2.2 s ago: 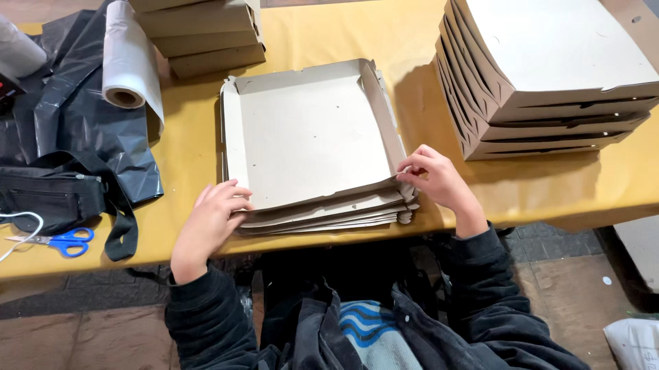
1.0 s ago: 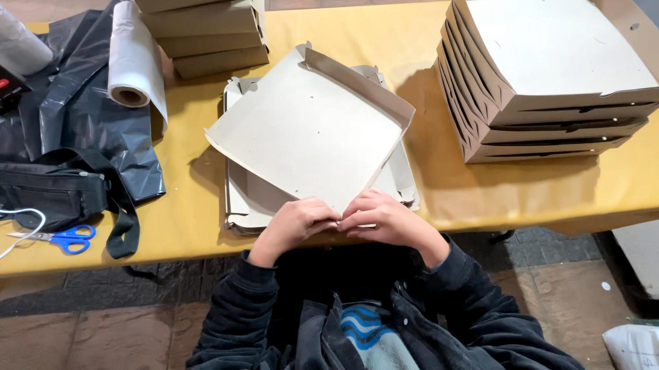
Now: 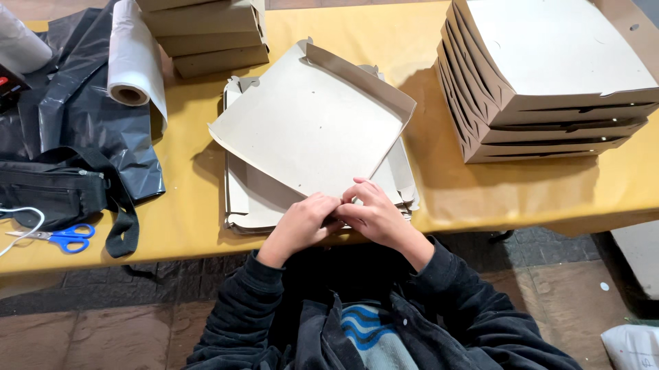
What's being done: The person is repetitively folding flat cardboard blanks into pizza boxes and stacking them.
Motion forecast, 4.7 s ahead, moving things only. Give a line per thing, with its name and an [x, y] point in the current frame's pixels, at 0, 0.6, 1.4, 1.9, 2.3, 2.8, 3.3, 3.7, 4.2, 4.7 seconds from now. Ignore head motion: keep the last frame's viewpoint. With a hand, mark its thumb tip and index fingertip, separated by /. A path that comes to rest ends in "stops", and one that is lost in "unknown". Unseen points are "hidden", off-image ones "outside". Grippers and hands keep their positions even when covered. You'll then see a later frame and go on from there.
left hand: [339, 226]/[342, 207] [315, 203]/[315, 203] [277, 191]/[283, 191] [242, 188]/[247, 189] [244, 187]/[247, 192] [248, 199]/[253, 199] [254, 209]/[258, 208] [289, 219]/[294, 223] [346, 225]/[349, 221] [342, 219]/[334, 212]
right hand: [338, 215]/[338, 213] [342, 219]/[338, 216] [356, 214]/[343, 205] [386, 187]/[381, 174] [404, 185]/[400, 171] [401, 179]/[397, 174] [403, 177]/[396, 175] [400, 178]/[392, 156] [375, 207]/[362, 194] [354, 229]/[349, 225]

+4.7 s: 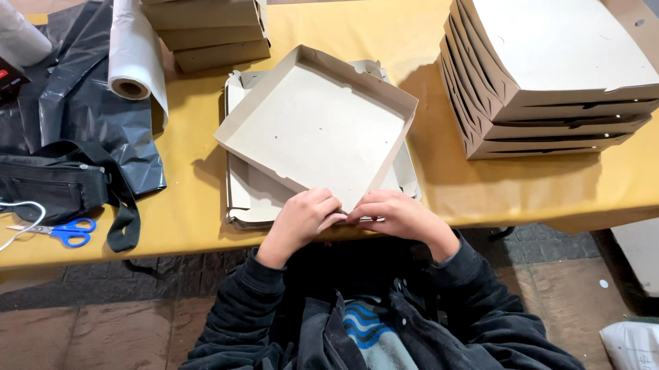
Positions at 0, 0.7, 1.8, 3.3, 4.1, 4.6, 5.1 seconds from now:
cardboard pizza box tray: [319, 129] [319, 129] [325, 132] [341, 130] [344, 128] [345, 128] [342, 123]
left hand: [344, 215]/[336, 209] [336, 212]/[339, 210] [260, 198]/[263, 196] [331, 211]/[328, 211] [335, 207]/[336, 207] [325, 216]/[329, 209] [333, 213]/[319, 199]
right hand: [356, 226]/[351, 221] [347, 218]/[344, 215] [386, 201]/[386, 195] [339, 225]/[334, 222] [339, 218]/[335, 215] [335, 213]/[333, 208] [375, 187]/[372, 175]

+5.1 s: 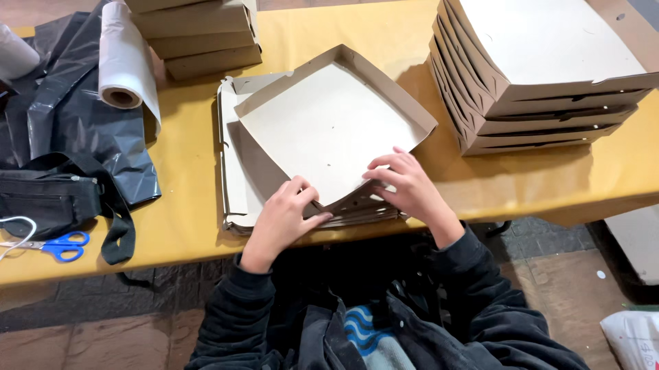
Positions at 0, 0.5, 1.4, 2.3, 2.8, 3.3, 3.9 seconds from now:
cardboard pizza box tray: [334, 126] [304, 135] [472, 61] [549, 24] stops
left hand: [329, 216]/[314, 203] [290, 225]/[277, 214] [424, 161]/[419, 149] [513, 69]/[514, 52] [492, 99]/[514, 50] [404, 174]/[416, 149] [332, 223]/[334, 207]
right hand: [369, 188]/[365, 176] [404, 163]/[404, 159] [609, 116]/[608, 109] outside outside [537, 70]/[545, 57] [403, 150]/[398, 140]

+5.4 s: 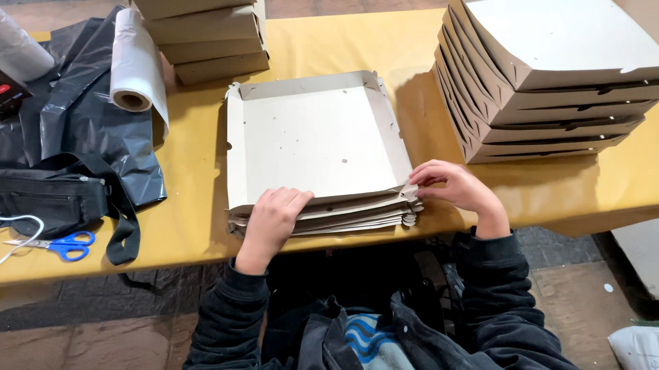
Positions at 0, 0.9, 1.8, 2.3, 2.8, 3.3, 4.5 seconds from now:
left hand: [301, 202]/[311, 196] [295, 199]/[310, 190] [300, 204]/[312, 195] [290, 212]/[294, 201] [256, 222]/[263, 224] [304, 241]/[311, 245] [326, 224]/[331, 216]
right hand: [416, 195]/[411, 183] [417, 179]/[415, 173] [395, 187]/[394, 184] [396, 187]/[394, 182] [404, 189]/[399, 169] [405, 177]/[403, 144] [335, 234]/[329, 231]

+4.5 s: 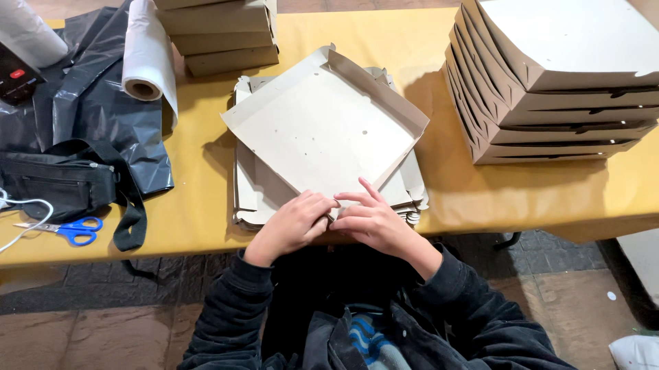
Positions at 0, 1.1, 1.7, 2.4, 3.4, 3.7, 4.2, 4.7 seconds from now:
cardboard pizza box tray: [324, 134] [326, 133] [319, 144] [333, 148] [336, 137] [335, 136] [331, 140] [332, 140]
left hand: [329, 219]/[335, 211] [329, 226]/[333, 209] [285, 208]/[281, 205] [303, 233]/[304, 238] [317, 211]/[332, 201] [320, 208]/[317, 207] stops
right hand: [338, 229]/[332, 226] [334, 222]/[331, 216] [374, 220]/[372, 214] [420, 182]/[418, 177] [340, 226]/[336, 222] [342, 228]/[340, 225] [345, 234]/[344, 219] [360, 220]/[348, 210]

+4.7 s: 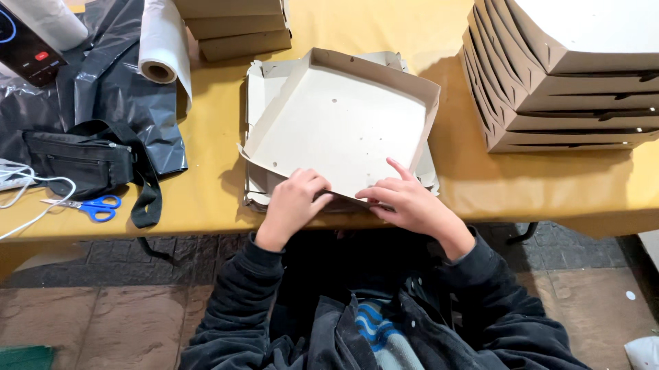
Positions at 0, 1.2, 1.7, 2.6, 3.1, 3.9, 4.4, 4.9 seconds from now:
cardboard pizza box tray: [345, 125] [362, 134] [365, 132] [362, 130] [343, 125] [486, 55] [634, 14] outside
left hand: [332, 197]/[327, 192] [321, 210]/[331, 192] [340, 209]/[340, 207] [343, 221]/[334, 211] [305, 202]/[298, 199] [414, 161]/[406, 161] [572, 53]/[559, 56] [588, 39]/[585, 26]
right hand: [371, 206]/[360, 196] [377, 205]/[363, 191] [346, 230]/[343, 223] [362, 208]/[357, 192] [433, 169]/[434, 160] [617, 122]/[618, 111] outside outside

